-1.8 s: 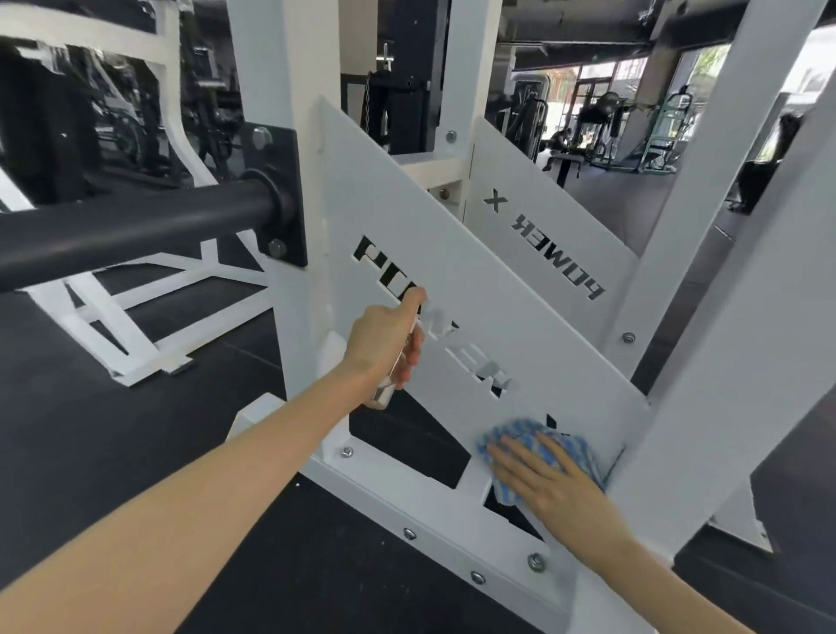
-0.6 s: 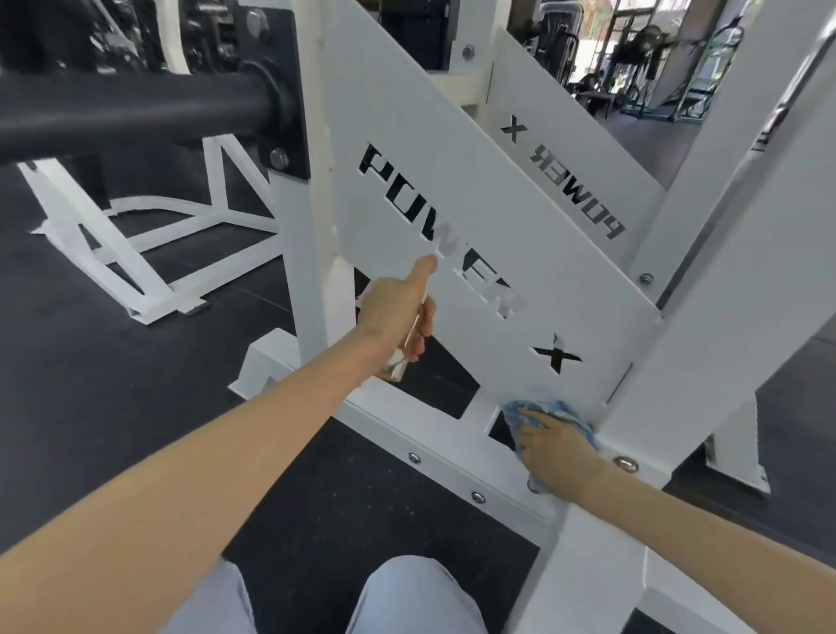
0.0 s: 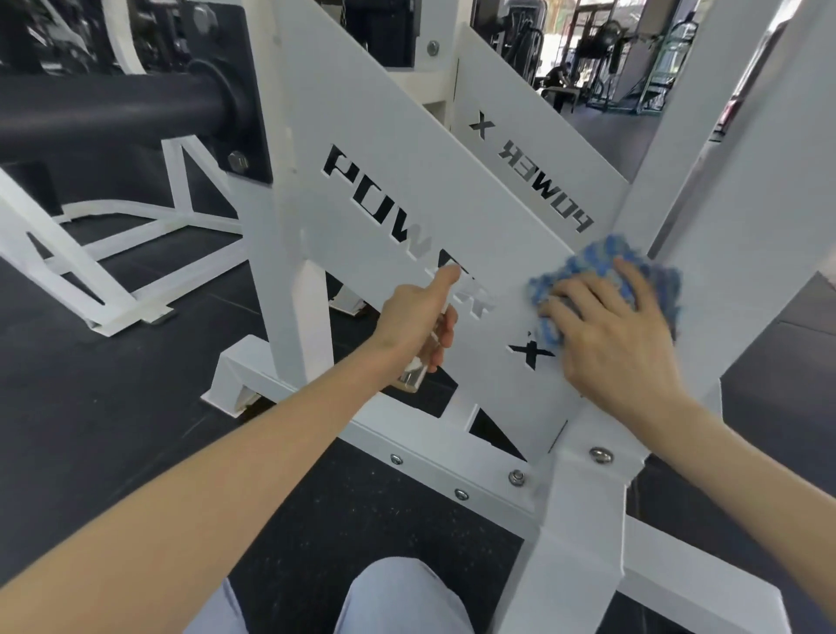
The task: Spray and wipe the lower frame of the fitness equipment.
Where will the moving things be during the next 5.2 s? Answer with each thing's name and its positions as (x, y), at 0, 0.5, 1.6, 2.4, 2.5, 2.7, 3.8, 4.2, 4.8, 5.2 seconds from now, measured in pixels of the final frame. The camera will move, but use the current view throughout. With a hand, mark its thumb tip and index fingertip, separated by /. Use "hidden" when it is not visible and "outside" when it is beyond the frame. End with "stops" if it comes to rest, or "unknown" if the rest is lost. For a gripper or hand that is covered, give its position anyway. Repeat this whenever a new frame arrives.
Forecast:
small clear spray bottle: (423, 356) (420, 358) (197, 1) outside outside outside outside (168, 187) (223, 360) (221, 423)
blue and white striped cloth: (604, 285) (570, 410) (315, 23) outside outside outside outside (253, 62) (303, 322) (294, 299)
left hand: (458, 270)/(451, 325) (451, 274)/(444, 329) outside outside outside outside outside unknown
right hand: (577, 325)/(551, 315) (533, 456)/(543, 457) (343, 70)/(334, 22) outside outside outside outside unknown

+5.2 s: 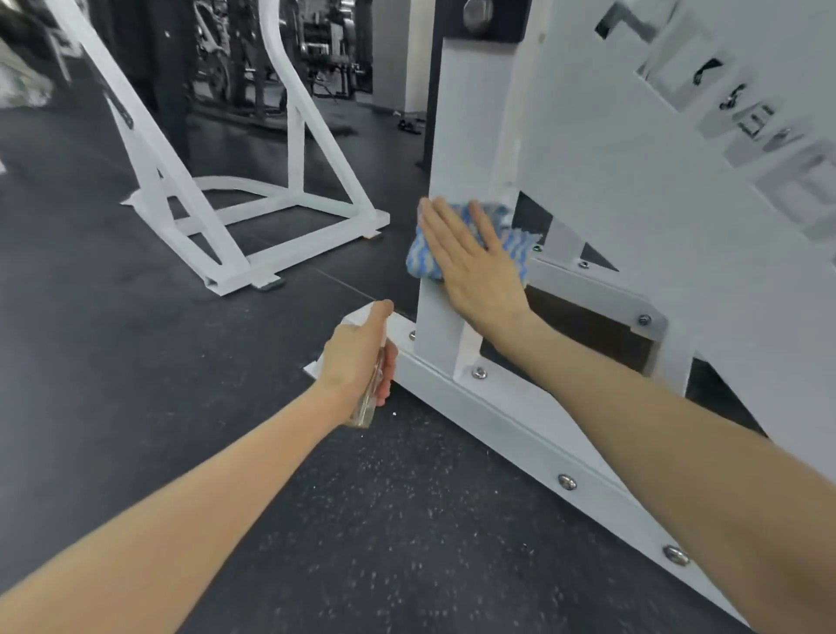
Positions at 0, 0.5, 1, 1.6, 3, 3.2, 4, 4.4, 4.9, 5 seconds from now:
small clear spray bottle: (371, 388) (360, 411) (284, 410) (301, 432) (514, 448) (475, 444) (445, 449) hidden hidden hidden
blue and white striped cloth: (470, 244) (477, 380) (377, 339) (375, 343) (707, 523) (706, 521) (673, 495) (673, 495) (624, 464) (542, 414)
left hand: (393, 304)/(393, 361) (392, 337)/(392, 384) (302, 342)/(300, 385) (326, 366)/(319, 408) (553, 379)/(544, 426) (510, 349)/(510, 392) (500, 410)/(495, 409) (524, 365)/(512, 417) (466, 361)/(463, 406) (455, 358)/(456, 408)
right hand: (461, 255)/(435, 216) (467, 388)/(438, 364) (357, 358)/(338, 332) (364, 365)/(340, 328) (666, 479)/(701, 469) (659, 475)/(706, 466) (645, 460)/(670, 450) (645, 458)/(665, 450) (589, 421)/(627, 414) (500, 389)/(535, 371)

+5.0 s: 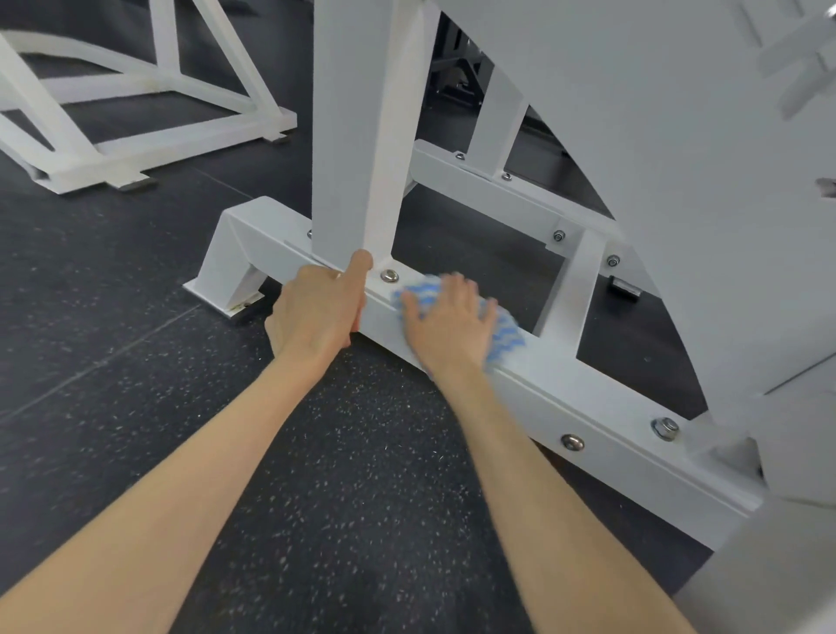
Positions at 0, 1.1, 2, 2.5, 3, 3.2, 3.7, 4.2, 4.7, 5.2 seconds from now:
small clear spray bottle: hidden (375, 399) (767, 374) (791, 405) (812, 433) (769, 424) (685, 468) (620, 516) (582, 502) (647, 416)
blue and white striped cloth: (457, 318) (603, 425) outside outside outside outside outside outside outside (662, 630)
left hand: (357, 245)/(360, 307) (431, 273)/(422, 345) outside outside outside outside (833, 382)/(783, 447) (732, 448)/(695, 507) (685, 430)/(650, 491) (751, 322)/(717, 398)
right hand: (413, 290)/(452, 274) (550, 438)/(590, 394) outside outside outside outside/(828, 406) (756, 596)/(769, 554) outside outside outside

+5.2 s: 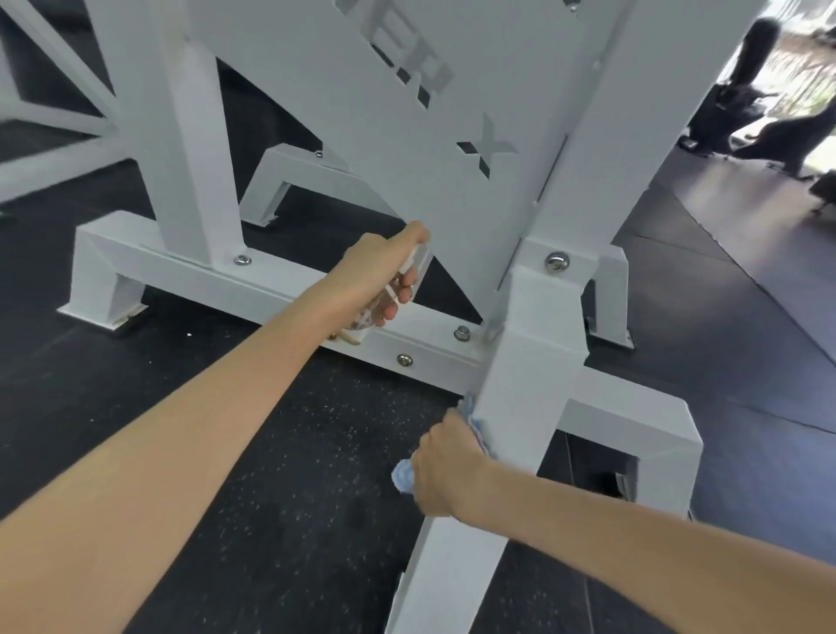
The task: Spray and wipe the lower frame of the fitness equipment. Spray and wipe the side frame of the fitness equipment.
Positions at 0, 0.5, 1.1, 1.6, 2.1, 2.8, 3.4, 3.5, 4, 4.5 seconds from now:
small clear spray bottle: (379, 303) (385, 282) (388, 261) (436, 201) (450, 245) (429, 342) (410, 433) (407, 434) (382, 461) (432, 389)
blue and white striped cloth: (439, 448) (502, 343) (492, 253) (609, 75) (716, 99) (550, 319) (466, 504) (524, 428) (515, 507) (586, 339)
left hand: (428, 233)/(410, 281) (439, 200)/(417, 250) (433, 174)/(417, 228) (513, 105)/(486, 159) (526, 140)/(501, 193) (492, 241)/(472, 300) (470, 339)/(453, 397) (466, 339)/(449, 397) (434, 372)/(419, 427) (489, 297)/(472, 350)
right hand: (429, 460)/(444, 467) (456, 346)/(489, 337) (470, 286)/(461, 279) (549, 94)/(532, 111) (695, 120)/(650, 61) (541, 330)/(514, 317) (454, 532)/(423, 501) (505, 442)/(479, 401) (509, 502)/(481, 493) (579, 327)/(571, 311)

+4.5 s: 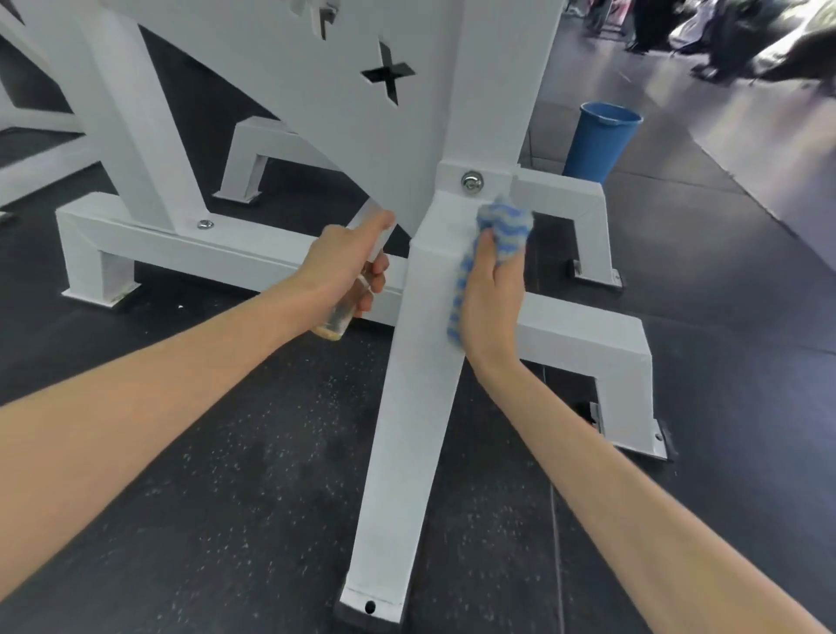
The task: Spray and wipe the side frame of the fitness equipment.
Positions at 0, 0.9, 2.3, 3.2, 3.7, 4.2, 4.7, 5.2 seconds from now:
small clear spray bottle: (346, 305) (536, 319) (514, 388) (409, 349) (358, 412) (398, 358) (457, 377) (509, 408)
blue and white striped cloth: (495, 248) (582, 283) (568, 309) (471, 347) (446, 437) (499, 223) (488, 322) (519, 308)
left hand: (394, 215)/(379, 266) (590, 213)/(586, 274) (524, 297)/(535, 346) (420, 242)/(429, 299) (361, 307)/(372, 362) (402, 243)/(416, 304) (462, 262)/(475, 321) (516, 293)/(533, 353)
right hand: (483, 235)/(482, 224) (565, 270)/(571, 270) (537, 318)/(534, 290) (465, 345)/(474, 311) (451, 416)/(436, 413) (488, 236)/(493, 214) (494, 334)/(469, 321) (513, 322)/(500, 280)

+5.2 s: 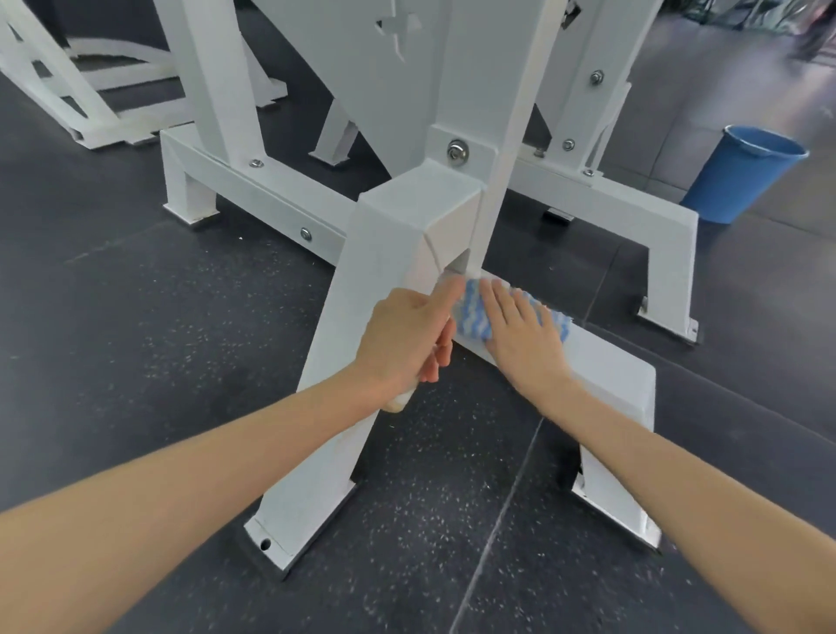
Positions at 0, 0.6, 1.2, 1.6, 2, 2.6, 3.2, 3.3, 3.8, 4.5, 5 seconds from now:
small clear spray bottle: (402, 393) (485, 391) (544, 392) (528, 395) (533, 387) (513, 275) outside outside hidden hidden hidden
blue and white striped cloth: (507, 314) (558, 355) (670, 442) (646, 433) (651, 390) (544, 311) outside outside hidden hidden hidden
left hand: (459, 280)/(444, 344) (529, 313)/(518, 364) (581, 313)/(574, 361) (564, 318)/(558, 365) (574, 306)/(565, 354) (562, 164)/(549, 225) outside outside unknown
right hand: (498, 328)/(492, 278) (552, 384)/(515, 348) (664, 444)/(652, 436) (627, 442)/(675, 417) (631, 395)/(650, 362) (512, 293)/(514, 283) outside outside unknown

